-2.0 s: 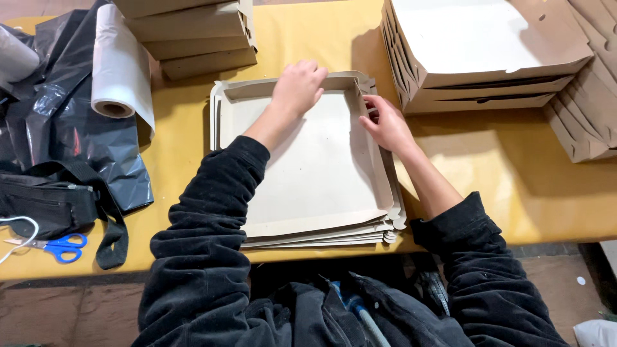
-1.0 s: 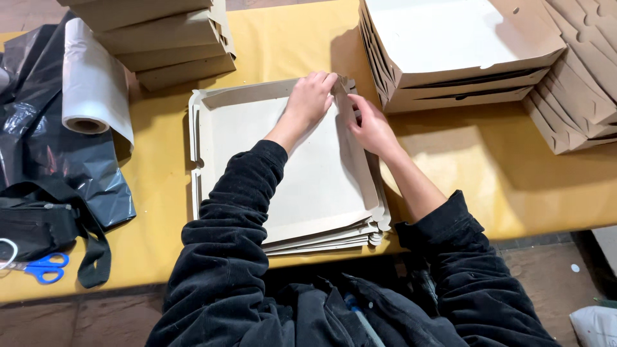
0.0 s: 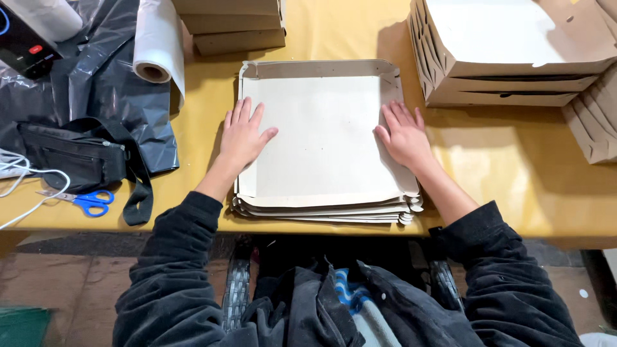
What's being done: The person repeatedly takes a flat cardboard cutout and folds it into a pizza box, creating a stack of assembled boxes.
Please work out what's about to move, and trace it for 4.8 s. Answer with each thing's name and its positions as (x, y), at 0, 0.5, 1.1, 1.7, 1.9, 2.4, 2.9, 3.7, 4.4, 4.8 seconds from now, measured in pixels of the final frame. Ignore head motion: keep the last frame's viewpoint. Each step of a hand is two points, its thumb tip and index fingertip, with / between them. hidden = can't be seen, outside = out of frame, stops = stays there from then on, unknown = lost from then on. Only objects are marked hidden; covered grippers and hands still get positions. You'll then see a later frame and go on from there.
brown cardboard pizza box tray: (321, 138) (318, 143) (322, 141) (323, 143) (323, 145) (326, 145) (327, 145) (323, 151) hidden hidden
brown cardboard pizza box tray: (503, 24) (503, 24) (503, 24) (503, 24) (503, 24) (503, 24) (512, 22) (377, 41) (322, 138) (322, 140)
left hand: (277, 128)/(262, 107) (281, 187)/(264, 158) (281, 191)/(262, 164) (282, 192)/(263, 165) (280, 193)/(264, 165) (278, 193)/(266, 167) (278, 193)/(267, 168) (278, 192)/(264, 170) (345, 220)/(336, 216) (400, 200)/(401, 192)
right hand: (375, 127)/(383, 107) (380, 186)/(394, 157) (385, 206)/(399, 177) (386, 205)/(400, 178) (398, 198)/(405, 174) (460, 89)/(475, 67) (460, 66)/(471, 67) (430, 141)/(436, 136) (404, 203)/(400, 200) (405, 205)/(401, 196)

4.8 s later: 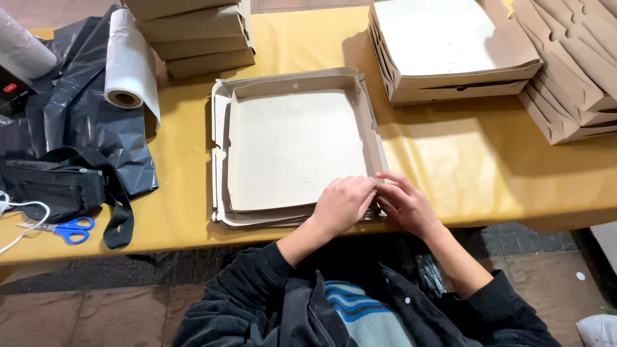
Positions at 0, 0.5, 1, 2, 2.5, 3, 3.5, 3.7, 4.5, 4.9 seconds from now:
brown cardboard pizza box tray: (297, 145) (296, 145) (288, 149) (283, 151) (287, 148) (300, 147) (300, 149) (299, 149) (302, 146) (297, 147)
left hand: (372, 192)/(373, 185) (367, 188)/(368, 178) (290, 188)/(293, 182) (241, 192)/(246, 191) (234, 141)/(234, 137) (245, 92)/(242, 86) (242, 92)/(241, 87) (243, 97)/(233, 87) (323, 85)/(324, 74) (353, 82)/(353, 82)
right hand: (378, 197)/(373, 189) (378, 195)/(382, 190) (352, 191)/(356, 184) (254, 223)/(245, 214) (304, 188)/(298, 179) (347, 148)/(342, 140) (349, 146)/(345, 141) (353, 145)/(348, 140) (359, 140)/(356, 137) (357, 144)/(355, 140)

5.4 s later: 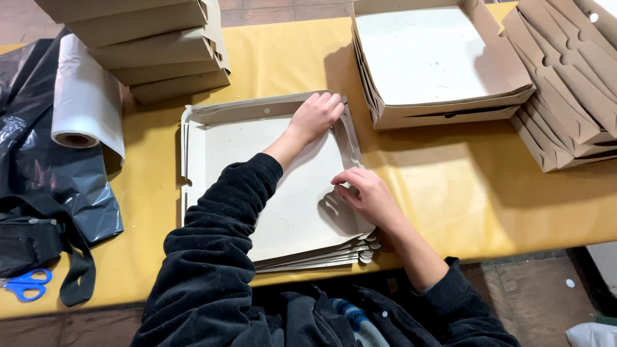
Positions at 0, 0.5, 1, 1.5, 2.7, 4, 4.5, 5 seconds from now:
brown cardboard pizza box tray: (274, 181) (273, 181) (272, 179) (274, 179) (280, 187) (277, 192) (273, 204) (273, 204)
brown cardboard pizza box tray: (432, 54) (432, 54) (432, 54) (432, 54) (429, 51) (437, 31) (382, 52) (293, 124)
left hand: (334, 108)/(334, 110) (333, 108)/(335, 107) (330, 114)/(333, 108) (327, 115)/(332, 98) (388, 99)/(382, 106) (384, 81)/(370, 75) (289, 123)/(266, 128) (220, 224)/(199, 227)
right hand: (336, 188)/(334, 182) (335, 187)/(332, 180) (349, 171)/(353, 158) (358, 173)/(354, 164) (355, 164)/(356, 163) (356, 164)/(356, 163) (363, 161)/(365, 154) (414, 171)/(392, 160)

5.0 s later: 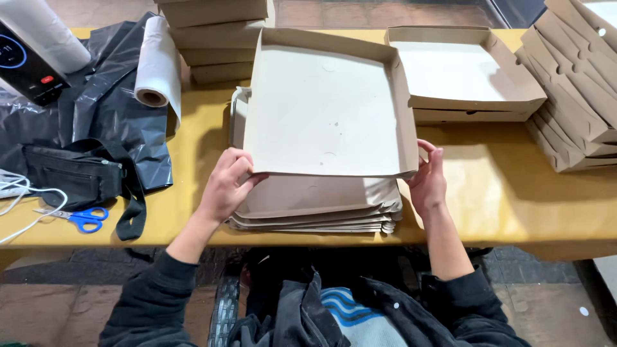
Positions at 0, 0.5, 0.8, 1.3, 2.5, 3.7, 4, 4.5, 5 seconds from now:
brown cardboard pizza box tray: (330, 108) (305, 152) (305, 151) (307, 154) (307, 151) (298, 159) stops
left hand: (267, 175)/(249, 175) (253, 213)/(241, 211) (282, 206)/(270, 200) (367, 203)/(371, 184) (355, 196)/(357, 187) (240, 197)/(248, 201) (245, 198)/(248, 204) (247, 196)/(252, 197) (251, 166)/(250, 163)
right hand: (439, 150)/(419, 141) (388, 180)/(388, 159) (385, 186)/(386, 163) (381, 194)/(383, 175) (387, 189)/(388, 174) (252, 219)/(250, 211) (253, 215)/(251, 209) (254, 226)/(251, 220) (283, 222)/(280, 215)

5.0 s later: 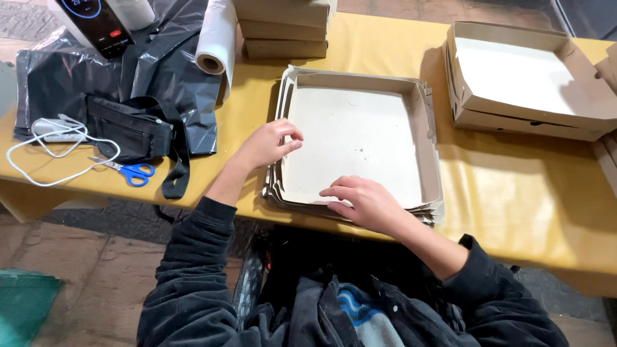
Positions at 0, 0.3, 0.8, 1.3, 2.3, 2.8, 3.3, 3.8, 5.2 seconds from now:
left hand: (301, 144)/(300, 140) (301, 99)/(300, 97) (310, 79)/(309, 69) (309, 76)/(310, 73) (342, 73)/(336, 65) (413, 89)/(420, 82) (420, 90)/(420, 88) (410, 99)/(419, 76) (323, 93)/(319, 77)
right hand: (328, 204)/(325, 196) (345, 176)/(344, 172) (342, 145)/(337, 133) (345, 141)/(341, 133) (401, 122)/(399, 117) (425, 114)/(426, 108) (430, 114)/(428, 107) (430, 116)/(428, 109) (394, 103)/(398, 85)

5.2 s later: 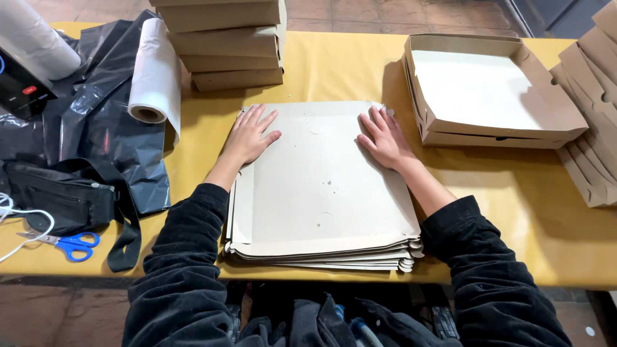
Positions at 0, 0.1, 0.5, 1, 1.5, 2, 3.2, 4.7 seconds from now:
brown cardboard pizza box tray: (322, 175) (323, 176) (321, 172) (319, 176) (318, 184) (319, 187) (323, 188) hidden
brown cardboard pizza box tray: (484, 87) (484, 87) (484, 87) (484, 87) (484, 87) (484, 87) (493, 92) (318, 175)
left hand: (281, 133)/(276, 114) (281, 133)/(276, 115) (279, 134)/(273, 116) (275, 194)/(266, 170) (277, 227)/(266, 197) (273, 227)/(264, 199) (352, 249)/(348, 216) (392, 240)/(396, 230)
right hand: (356, 136)/(359, 115) (356, 136)/(359, 116) (356, 139)/(358, 120) (371, 209)/(367, 182) (368, 243)/(368, 213) (362, 255)/(369, 219) (447, 130)/(454, 125) (397, 246)/(402, 233)

